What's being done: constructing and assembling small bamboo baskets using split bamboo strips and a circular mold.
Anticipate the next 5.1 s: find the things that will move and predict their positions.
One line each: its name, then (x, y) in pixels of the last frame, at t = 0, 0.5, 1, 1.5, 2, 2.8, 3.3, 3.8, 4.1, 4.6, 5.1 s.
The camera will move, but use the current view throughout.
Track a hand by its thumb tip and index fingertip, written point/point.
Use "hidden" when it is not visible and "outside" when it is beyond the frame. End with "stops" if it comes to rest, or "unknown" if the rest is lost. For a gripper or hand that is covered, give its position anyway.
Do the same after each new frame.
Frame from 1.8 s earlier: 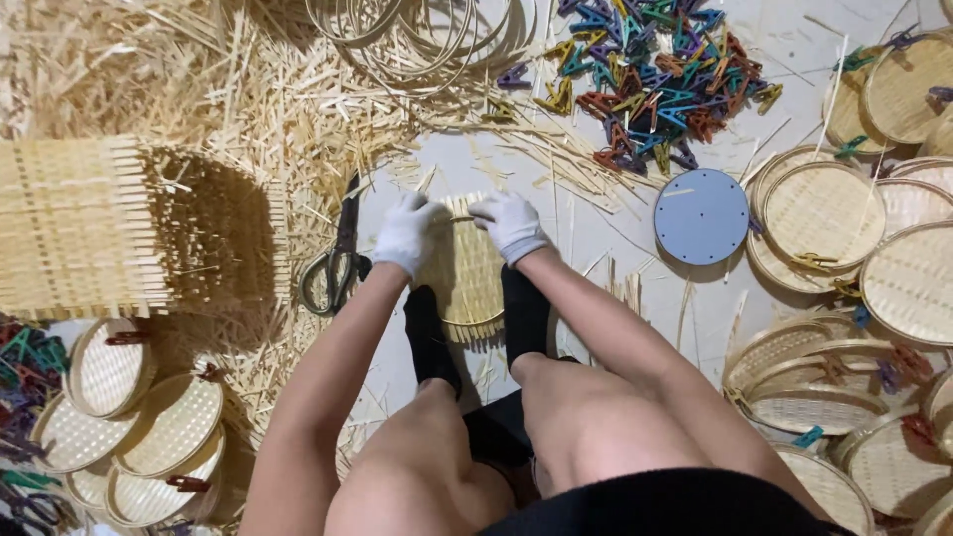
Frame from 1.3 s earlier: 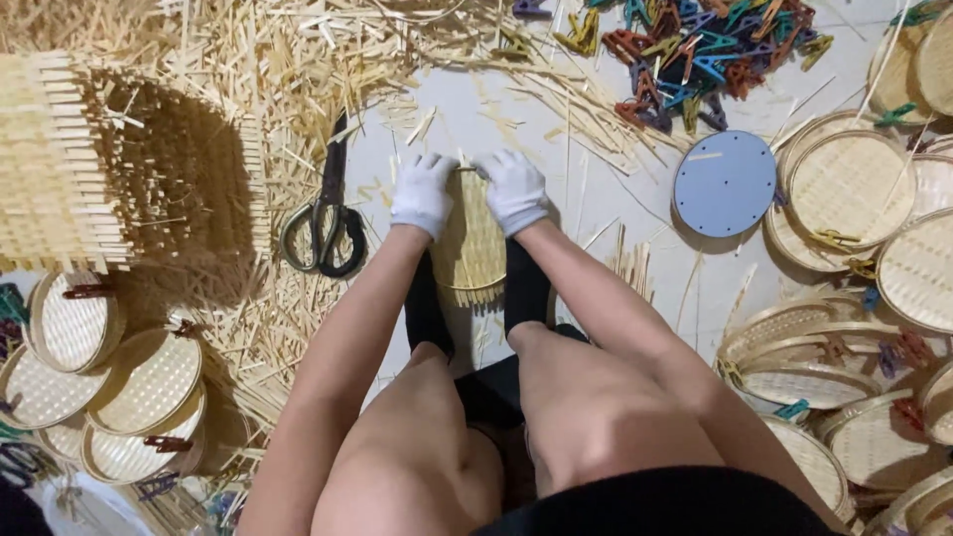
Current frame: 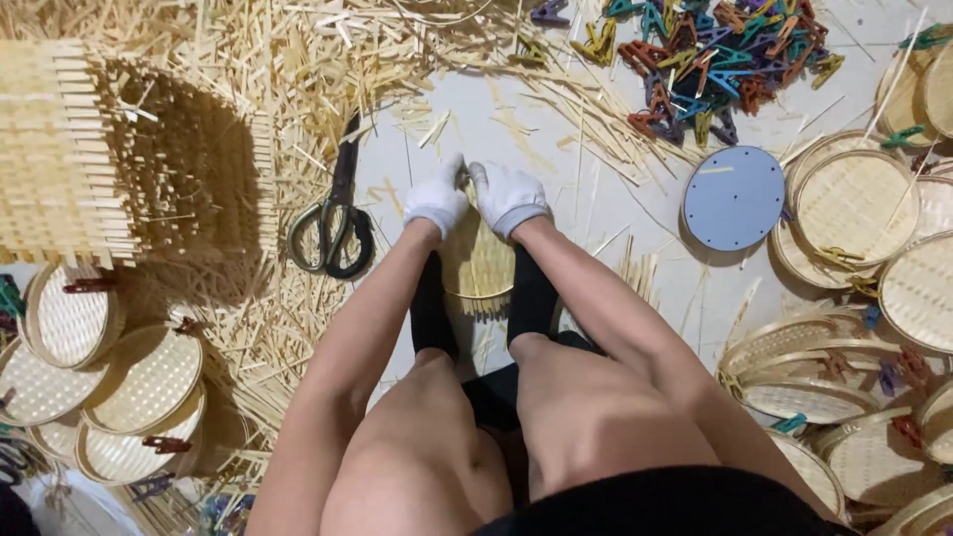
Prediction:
round woven bamboo basket with hoop rim: (479, 243) (476, 253) (476, 252) (481, 265) (482, 248) (486, 268) (489, 260) (485, 267) (488, 270) (483, 269) (477, 272)
left hand: (459, 187)/(460, 167) (432, 232)/(431, 208) (424, 221)/(427, 200) (422, 235)/(406, 214) (486, 298)/(489, 310) (462, 229)/(458, 217) (461, 227)/(474, 206) (464, 217)/(469, 203) (470, 218)/(469, 208) (434, 253)/(431, 233) (427, 245)/(428, 229)
right hand: (474, 169)/(476, 178) (457, 188)/(448, 165) (430, 194)/(441, 197) (428, 208)/(430, 187) (403, 230)/(431, 230) (531, 237)/(538, 227) (506, 220)/(486, 204) (481, 217)/(483, 216) (482, 211)/(483, 220) (462, 215)/(454, 192) (431, 226)/(447, 230)

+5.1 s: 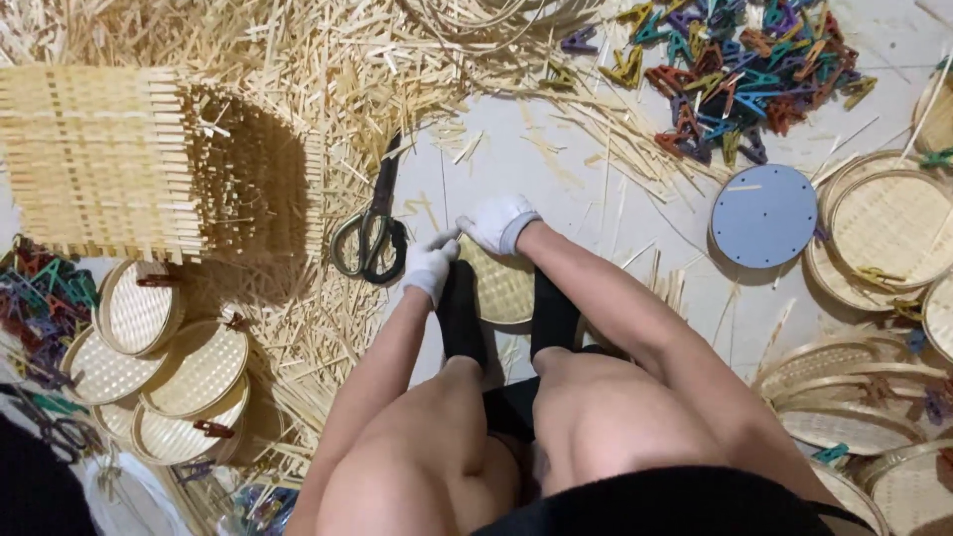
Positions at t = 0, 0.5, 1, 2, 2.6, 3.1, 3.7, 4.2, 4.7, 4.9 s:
round woven bamboo basket with hoop rim: (503, 274) (517, 264) (517, 264) (525, 251) (524, 265) (541, 245) (573, 259) (569, 227) (559, 176) (584, 129)
round wooden mold with block handle: hidden hidden hidden (555, 278) (551, 267) (550, 252) (572, 257) (565, 223) (554, 172) (579, 137)
left hand: (455, 244)/(457, 230) (392, 304)/(393, 284) (393, 350)/(386, 318) (521, 313)/(512, 285) (492, 290)/(497, 276) (502, 300)/(479, 261) (505, 322)/(501, 303) (355, 377)/(349, 371) (472, 347)/(460, 332) (459, 355)/(445, 336)
right hand: (459, 223)/(474, 228) (663, 238)/(657, 210) (835, 345)/(824, 304) (565, 293)/(564, 261) (555, 295)/(567, 271) (540, 293)/(539, 286) (503, 327)/(498, 332) (518, 234)/(559, 186) (509, 200)/(530, 135) (522, 180)/(579, 104)

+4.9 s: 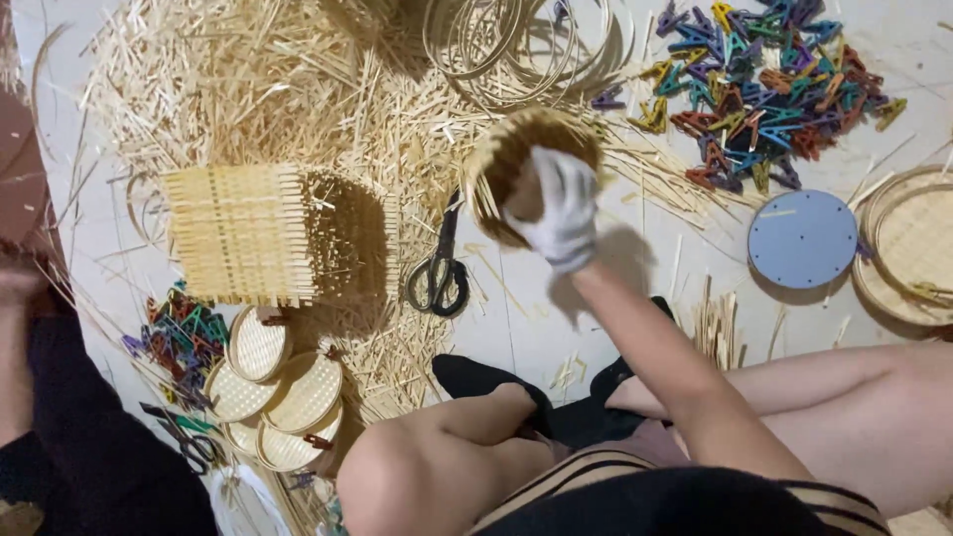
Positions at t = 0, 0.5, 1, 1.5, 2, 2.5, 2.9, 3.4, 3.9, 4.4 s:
round woven bamboo basket with hoop rim: (532, 176) (531, 209) (553, 282) (543, 294) (560, 363) (549, 341) (555, 310) (549, 284) (536, 294) (530, 303)
round wooden mold with block handle: (529, 182) (526, 214) (552, 279) (540, 291) (550, 354) (535, 332) (531, 315) (519, 287) (513, 303) (507, 297)
large black scissors: (442, 262) (442, 262) (446, 290) (423, 331) (386, 400) (509, 371) (506, 363) (508, 353) stops
left hand: (477, 384)/(466, 369) (442, 364)/(429, 344) (452, 334)/(426, 313) (394, 480)/(387, 455) (419, 442)/(408, 449) (506, 412)/(492, 399) (500, 407)/(489, 408) (497, 401)/(494, 380) (504, 398)/(496, 385) (504, 393)/(497, 386)
right hand: (504, 223)/(534, 157) (506, 244)/(521, 186) (550, 312)/(548, 284) (574, 302)/(565, 301) (582, 337)/(560, 317) (584, 334)/(569, 311) (574, 317)/(550, 245) (574, 292)/(555, 229) (556, 307)/(540, 226) (539, 322)/(528, 229)

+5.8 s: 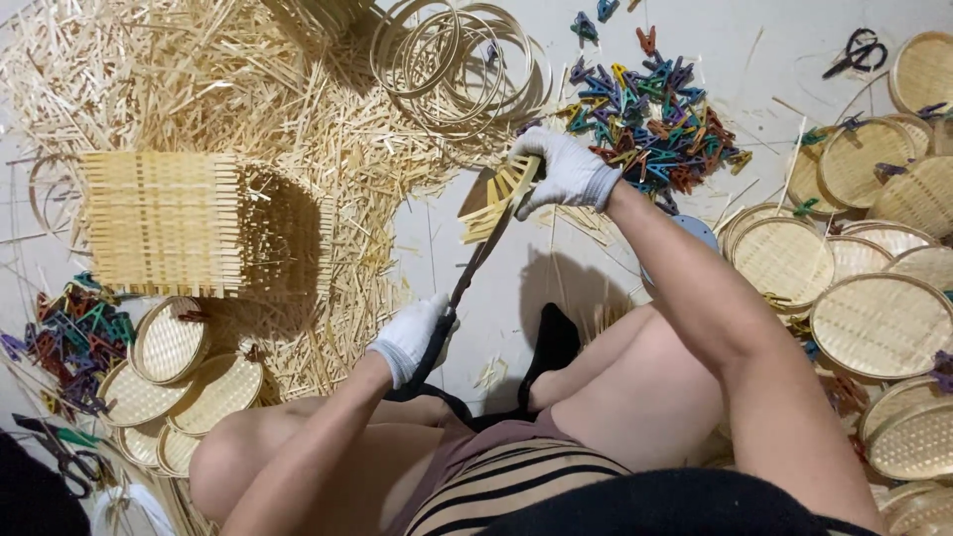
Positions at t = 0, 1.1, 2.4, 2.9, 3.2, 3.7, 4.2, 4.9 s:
large black scissors: (457, 295) (460, 289) (453, 285) (452, 282) (450, 284) (453, 279) stops
left hand: (450, 325)/(447, 316) (453, 322)/(442, 316) (447, 310)/(446, 297) (444, 304)/(442, 297) (444, 309)/(438, 300) (446, 306)/(440, 301) (445, 300)/(443, 273) (443, 297)/(438, 288)
right hand: (520, 219)/(518, 168) (525, 211)/(515, 129) (524, 207)/(518, 152) (510, 220)/(506, 155) (511, 217)/(507, 157) (508, 221)/(500, 116) (511, 213)/(510, 154) (491, 228)/(497, 142)

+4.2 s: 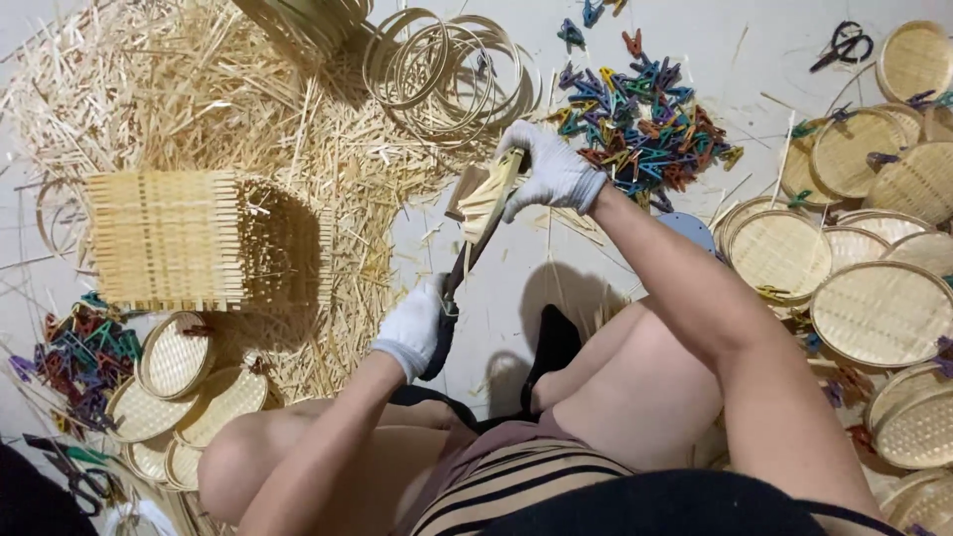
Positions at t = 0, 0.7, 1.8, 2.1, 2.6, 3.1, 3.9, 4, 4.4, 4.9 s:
round woven bamboo basket with hoop rim: (493, 201) (487, 203) (491, 206) (494, 206) (489, 202) (491, 198) (514, 183) (518, 183) (534, 184) (435, 277)
round wooden mold with block handle: (468, 194) (469, 189) (474, 193) (478, 192) (471, 188) (473, 185) (499, 172) (504, 172) (522, 173) (425, 284)
large black scissors: (453, 283) (453, 279) (447, 281) (444, 281) (446, 280) (442, 274) (425, 329) (426, 345) (349, 292) (346, 313)
left hand: (444, 307)/(442, 280) (443, 305)/(438, 296) (449, 308)/(435, 297) (450, 308)/(435, 305) (449, 306)/(434, 302) (440, 293)/(428, 287) (431, 332)/(406, 346) (429, 355)/(403, 356) (363, 306)/(345, 315) (370, 253)/(399, 238)
right hand: (506, 219)/(502, 161) (486, 234)/(487, 150) (496, 221)/(499, 176) (498, 218)/(499, 173) (491, 215)/(491, 157) (485, 219)/(495, 153) (531, 182)/(534, 141) (540, 180)/(540, 138) (556, 196)/(565, 149) (489, 323)/(471, 329)

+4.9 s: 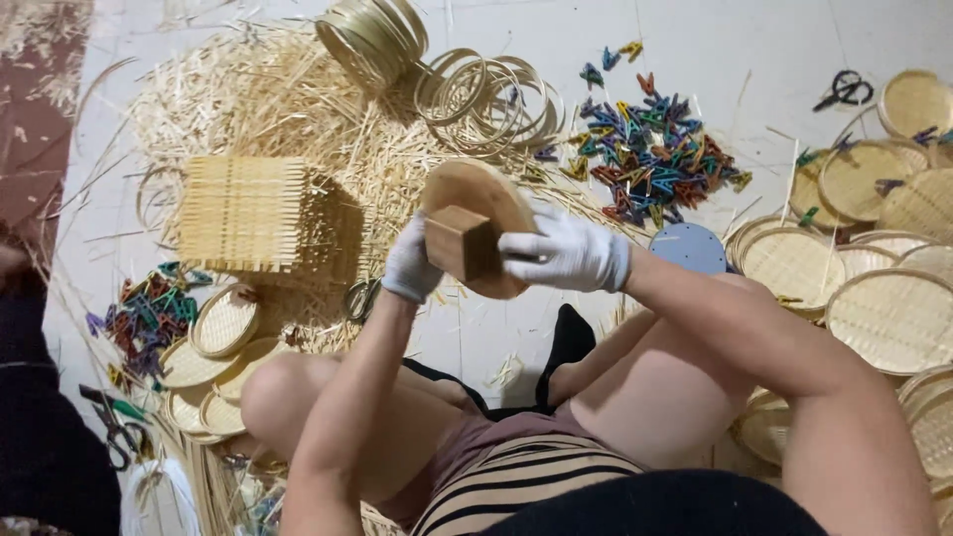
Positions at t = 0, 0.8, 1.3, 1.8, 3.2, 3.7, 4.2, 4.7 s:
round woven bamboo basket with hoop rim: (482, 228) (473, 189) (516, 256) stops
round wooden mold with block handle: (474, 234) (471, 203) (517, 268) (511, 265) (509, 271) (516, 249) (485, 208) (423, 178)
left hand: (425, 209)/(451, 200) (429, 181)/(435, 164) (489, 237)/(490, 238) (494, 216)/(493, 234) (488, 226)/(495, 233) (510, 226)/(504, 203) (492, 211)/(488, 174) (477, 226)/(479, 223)
right hand: (530, 265)/(515, 265) (511, 146)/(511, 153) (536, 214)/(535, 216) (522, 209)/(527, 220) (523, 209)/(522, 221) (534, 213)/(534, 219) (532, 214)/(532, 219) (532, 221)/(531, 224)

